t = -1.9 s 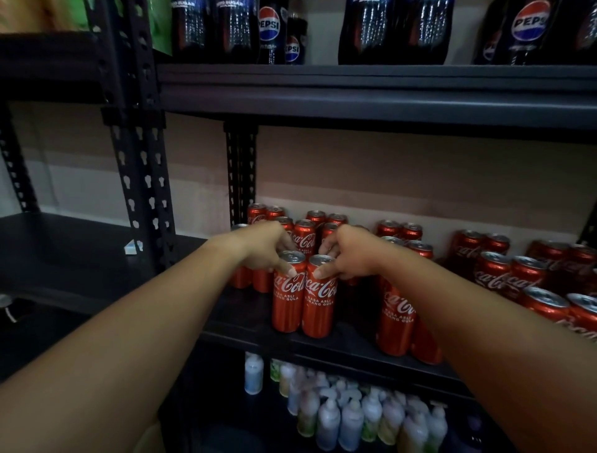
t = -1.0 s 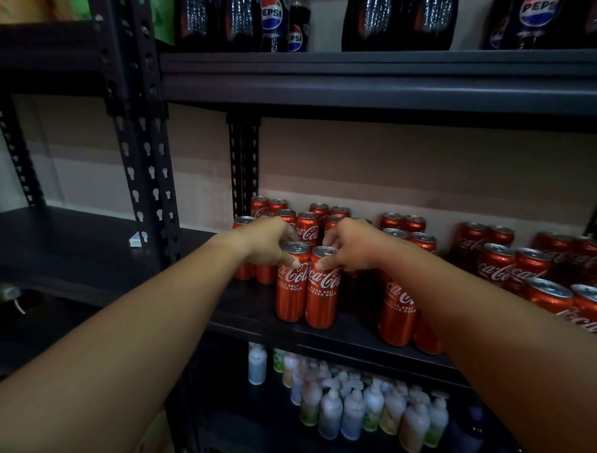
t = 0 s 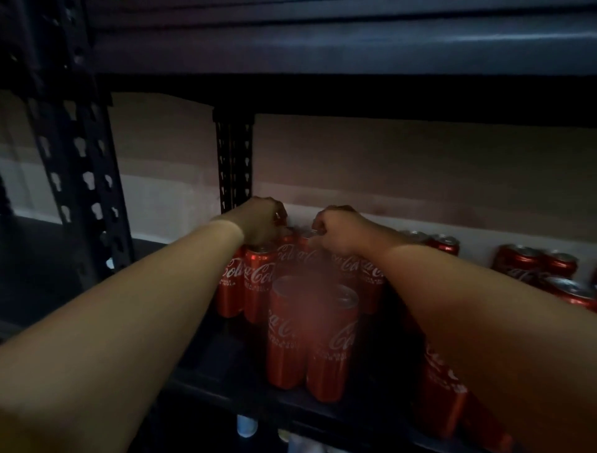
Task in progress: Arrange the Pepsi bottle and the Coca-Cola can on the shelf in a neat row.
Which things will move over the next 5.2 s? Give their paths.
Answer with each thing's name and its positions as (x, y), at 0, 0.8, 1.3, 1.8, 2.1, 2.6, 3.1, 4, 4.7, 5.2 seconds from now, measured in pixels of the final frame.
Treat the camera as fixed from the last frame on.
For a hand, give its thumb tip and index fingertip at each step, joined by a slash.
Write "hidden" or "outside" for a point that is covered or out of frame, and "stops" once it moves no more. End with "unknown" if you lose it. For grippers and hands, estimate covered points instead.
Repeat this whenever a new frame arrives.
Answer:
red Coca-Cola can: (348, 271) (348, 271) (348, 271) (344, 268) (341, 269) (313, 265) (312, 266) (314, 263) (287, 259) (287, 259)
red Coca-Cola can: (371, 279) (371, 279) (371, 279) (375, 267) (374, 270) (344, 265) (343, 268) (343, 267) (319, 262) (319, 262)
left hand: (286, 231)/(286, 220) (258, 237)/(262, 223) (266, 223)/(266, 203) (352, 245)/(349, 231) (347, 253)/(342, 240) (318, 250)/(319, 236) (314, 257)/(317, 243) (309, 260)/(314, 243) (249, 235)/(260, 228) (230, 252)/(230, 243)
right hand: (306, 243)/(315, 237) (273, 244)/(281, 224) (278, 233)/(289, 214) (370, 256)/(373, 237) (368, 254)/(370, 242) (336, 255)/(343, 243) (332, 262)/(342, 250) (344, 258)/(342, 235) (280, 235)/(289, 225) (239, 258)/(251, 248)

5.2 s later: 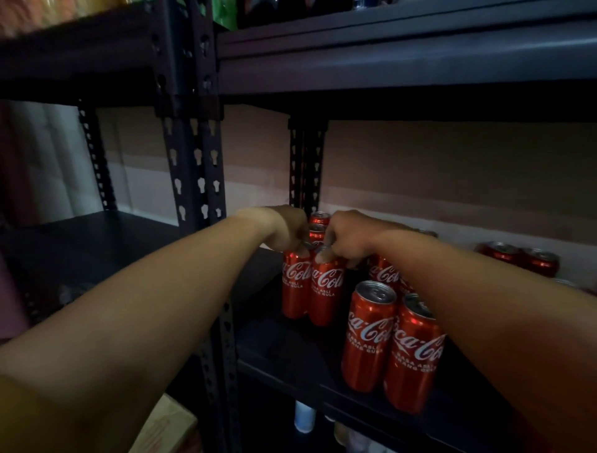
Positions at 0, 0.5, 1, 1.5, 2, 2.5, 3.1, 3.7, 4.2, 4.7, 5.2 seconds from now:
red Coca-Cola can: (297, 282) (262, 304) (245, 310) (234, 314) (254, 294) stops
red Coca-Cola can: (326, 289) (300, 304) (293, 305) (285, 307) stops
red Coca-Cola can: (317, 246) (317, 246) (317, 246) (317, 246) (317, 246) (314, 257) (300, 256) (292, 252) (293, 251) (293, 251) hidden
red Coca-Cola can: (316, 235) (316, 235) (316, 235) (316, 235) (316, 235) (338, 260) (325, 264) (316, 262) (316, 262) (317, 261) (332, 263)
left hand: (307, 253)/(305, 245) (277, 266)/(276, 253) (264, 265)/(268, 249) (255, 267)/(265, 249) (273, 230)/(280, 225) (323, 237)/(320, 224) (300, 239)/(302, 230) (292, 239)/(294, 231) (294, 237)/(298, 226) (294, 238)/(297, 228) (318, 234)/(323, 227)
right hand: (317, 259)/(327, 250) (284, 274)/(302, 263) (277, 275)/(292, 261) (267, 277)/(283, 268) (305, 235)/(312, 240) (333, 243)/(339, 233) (320, 246)/(325, 230) (309, 246)/(318, 231) (311, 246)/(319, 230) (310, 245)/(319, 233) (340, 249)/(343, 246)

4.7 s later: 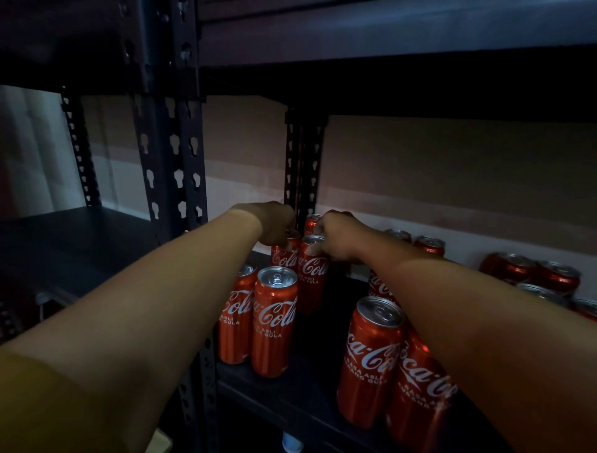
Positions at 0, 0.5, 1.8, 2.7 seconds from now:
red Coca-Cola can: (422, 389) (422, 389) (411, 373) (412, 373)
red Coca-Cola can: (312, 273) (334, 284) stops
left hand: (288, 242)/(291, 232) (314, 239)/(320, 232) (388, 339)/(389, 291) (399, 336)/(388, 290)
right hand: (305, 251)/(315, 238) (339, 257)/(342, 253) (411, 365)/(415, 301) (411, 328)/(417, 297)

